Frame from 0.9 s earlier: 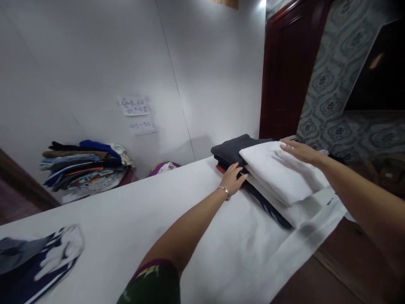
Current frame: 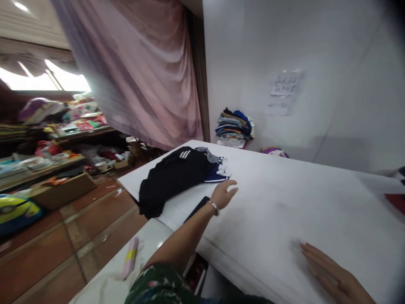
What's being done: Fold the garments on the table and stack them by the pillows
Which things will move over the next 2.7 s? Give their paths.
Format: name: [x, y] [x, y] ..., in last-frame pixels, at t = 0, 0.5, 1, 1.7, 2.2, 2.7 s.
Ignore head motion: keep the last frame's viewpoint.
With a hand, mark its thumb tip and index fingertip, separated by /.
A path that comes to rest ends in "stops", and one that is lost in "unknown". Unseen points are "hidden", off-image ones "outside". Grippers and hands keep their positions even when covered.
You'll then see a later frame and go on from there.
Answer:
black garment with white stripes: [174, 176] [170, 175] [171, 161] [301, 225] [315, 236] [346, 242]
left hand: [236, 188]/[238, 183] [201, 186]/[196, 169] [178, 143]/[179, 147] [395, 298]/[401, 280] [260, 204]/[255, 193] [247, 190]/[244, 190]

